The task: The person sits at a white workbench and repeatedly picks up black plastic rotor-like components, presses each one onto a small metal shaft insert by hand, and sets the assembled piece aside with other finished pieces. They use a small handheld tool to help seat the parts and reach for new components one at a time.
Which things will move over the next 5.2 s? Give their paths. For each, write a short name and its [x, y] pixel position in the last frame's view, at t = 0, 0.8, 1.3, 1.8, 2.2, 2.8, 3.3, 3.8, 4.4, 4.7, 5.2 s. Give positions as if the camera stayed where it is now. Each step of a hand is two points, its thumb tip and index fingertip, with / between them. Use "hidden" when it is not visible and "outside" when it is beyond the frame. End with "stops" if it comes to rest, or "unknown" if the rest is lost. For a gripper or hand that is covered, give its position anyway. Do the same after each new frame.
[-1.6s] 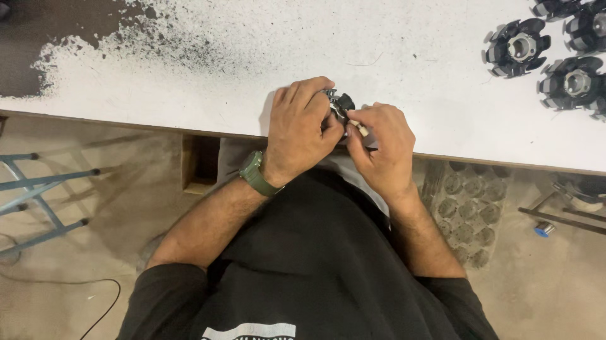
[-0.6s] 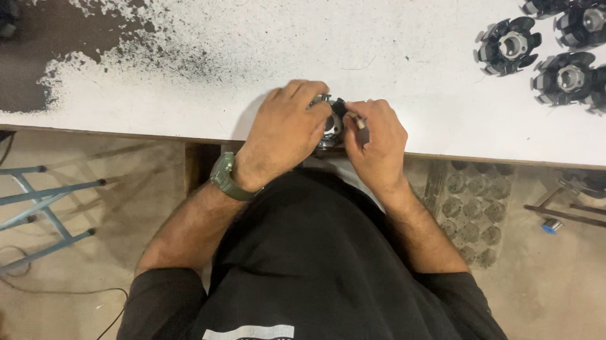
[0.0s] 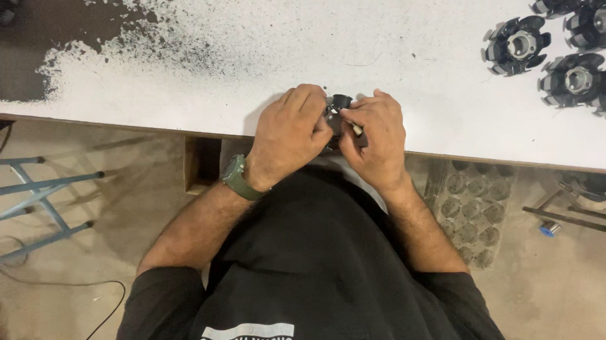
small blade tool with taped handle: [354, 127] [335, 137] [472, 91] [438, 98] [356, 122] [352, 121] [345, 131] [347, 129] [349, 134] [352, 124] [354, 125]
black rotor-like part with metal hub: [333, 121] [315, 126] [459, 85] [474, 85] stops
black rotor-like part with metal hub: hidden hidden hidden hidden [310, 115] [321, 119] [319, 118] [321, 120] [318, 125] stops
left hand: [318, 119]/[321, 103] [306, 129]/[304, 117] unknown
right hand: [345, 125]/[344, 116] [330, 127]/[324, 121] [469, 105]/[472, 94] [434, 106]/[442, 96] [356, 127]/[363, 116] [345, 120]/[349, 109] [337, 128]/[338, 115] [340, 128]/[339, 117] [341, 128]/[341, 119] [344, 121]/[346, 111] [345, 120]/[346, 110]

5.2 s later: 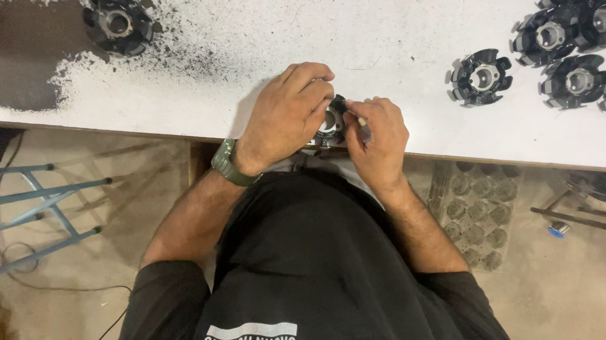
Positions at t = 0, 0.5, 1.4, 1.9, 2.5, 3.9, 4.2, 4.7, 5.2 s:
small blade tool with taped handle: [359, 119] [356, 124] [347, 132] [439, 58] [354, 115] [352, 129] [353, 127] [355, 129] [359, 126]
black rotor-like part with metal hub: [327, 121] [327, 121] [325, 123] [425, 65] [432, 49] stops
black rotor-like part with metal hub: [118, 25] [118, 25] [118, 25] [118, 19] [312, 109] [326, 117] [328, 117] [328, 117] [326, 122]
left hand: [326, 104]/[326, 96] [324, 108]/[324, 101] [316, 123]/[317, 105] [156, 23]/outside [327, 138]/[305, 79] [325, 123]/[323, 113] [332, 120]/[325, 116] [329, 120]/[324, 118] [326, 114]/[322, 100]
right hand: [349, 115]/[351, 104] [346, 118]/[346, 109] [340, 123]/[335, 115] [437, 68]/[438, 60] [349, 117]/[353, 108] [344, 126]/[345, 114] [347, 126]/[347, 116] [347, 126]/[346, 115] [351, 122]/[352, 113]

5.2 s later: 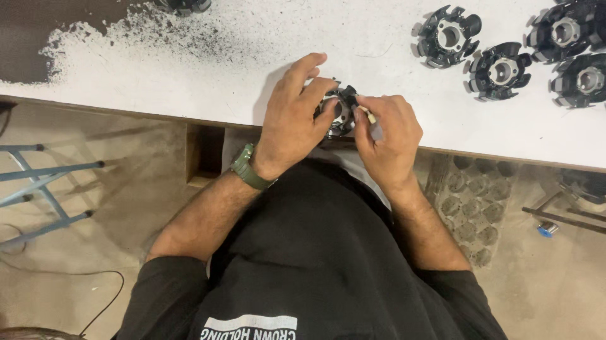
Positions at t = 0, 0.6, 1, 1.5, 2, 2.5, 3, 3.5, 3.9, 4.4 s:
small blade tool with taped handle: [367, 114] [366, 109] [359, 122] [352, 122] [456, 45] [374, 109] [358, 99] [354, 119] [352, 121] [357, 123]
black rotor-like part with metal hub: [333, 109] [336, 114] [338, 115] [336, 115] [430, 52] stops
black rotor-like part with metal hub: [184, 2] [184, 2] [184, 2] [184, 2] [259, 55] [318, 96] [324, 95] [326, 111] [328, 111] [332, 111]
left hand: [333, 101]/[330, 86] [334, 108]/[336, 96] [324, 111]/[327, 94] [325, 118]/[325, 97] unknown
right hand: [359, 111]/[361, 100] [357, 105]/[358, 94] [350, 117]/[350, 106] [348, 115]/[345, 107] [454, 53]/[461, 44] [373, 111]/[381, 100] [350, 100]/[353, 89] [346, 117]/[349, 106] stops

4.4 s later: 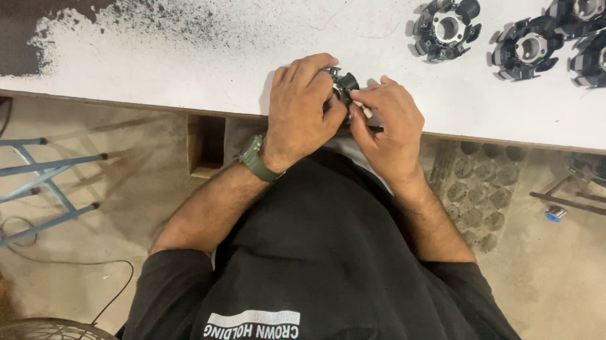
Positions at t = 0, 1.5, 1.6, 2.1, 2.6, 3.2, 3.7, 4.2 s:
small blade tool with taped handle: [363, 109] [368, 99] [367, 95] [367, 95] [366, 99] [359, 107] [351, 107] [364, 99]
left hand: [331, 97]/[327, 93] [326, 97]/[327, 88] [329, 96]/[330, 87] [328, 91]/[325, 86] [326, 97]/[325, 87] [325, 91]/[322, 84] [317, 99]/[314, 81] [327, 94]/[326, 82]
right hand: [353, 105]/[355, 93] [356, 95]/[359, 84] [356, 92]/[359, 81] [356, 90]/[358, 81] [354, 92]/[355, 80] [349, 102]/[350, 92] [342, 104]/[344, 94] [355, 95]/[359, 83]

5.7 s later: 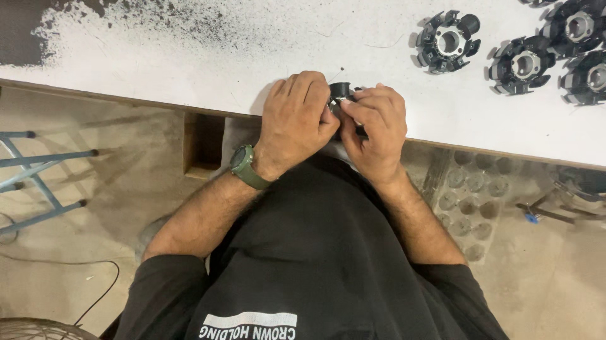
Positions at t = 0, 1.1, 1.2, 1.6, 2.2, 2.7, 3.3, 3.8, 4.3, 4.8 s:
small blade tool with taped handle: [356, 120] [431, 78] [460, 43] [400, 75] [364, 86] [356, 96] [361, 93] [357, 95] [366, 87] [355, 96]
black rotor-like part with metal hub: [337, 109] [401, 75] [430, 44] outside stops
black rotor-like part with metal hub: hidden outside outside [320, 61] [325, 83] [330, 83] [333, 82] [332, 83] [329, 85] [334, 91]
left hand: [324, 108]/[325, 90] outside outside [329, 100]/[330, 5] [310, 70]/[298, 62] [330, 83]/[327, 73] [332, 83]/[326, 80] [329, 82]/[321, 78] [324, 83]/[324, 72] [323, 80]/[323, 68]
right hand: [344, 112]/[346, 104] [422, 74]/[426, 64] [452, 48]/[455, 39] [400, 81]/[410, 71] [352, 83]/[358, 70] [350, 95]/[355, 79] [351, 93]/[353, 78] [350, 94]/[348, 80] [357, 84]/[358, 70] [348, 95]/[346, 80]

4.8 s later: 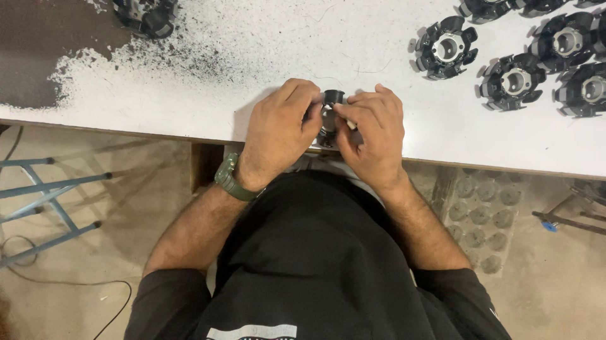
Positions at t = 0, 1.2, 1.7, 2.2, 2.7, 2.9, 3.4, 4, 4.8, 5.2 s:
small blade tool with taped handle: [348, 122] [453, 96] [356, 116] [350, 136] [348, 130] [349, 129] [352, 131] [355, 121] [351, 130] [343, 132]
black rotor-like part with metal hub: [327, 119] [425, 87] stops
black rotor-like part with metal hub: [145, 9] hidden [313, 117] [321, 121] [322, 122] [323, 120] [327, 120] [323, 122] stops
right hand: [341, 121]/[338, 109] [450, 92]/[457, 86] [352, 118]/[356, 107] [342, 132]/[346, 121] [343, 130]/[342, 118] [343, 128]/[341, 116] [345, 127]/[342, 118] [349, 119]/[348, 107] [341, 124]/[339, 116] [334, 121]/[330, 113]

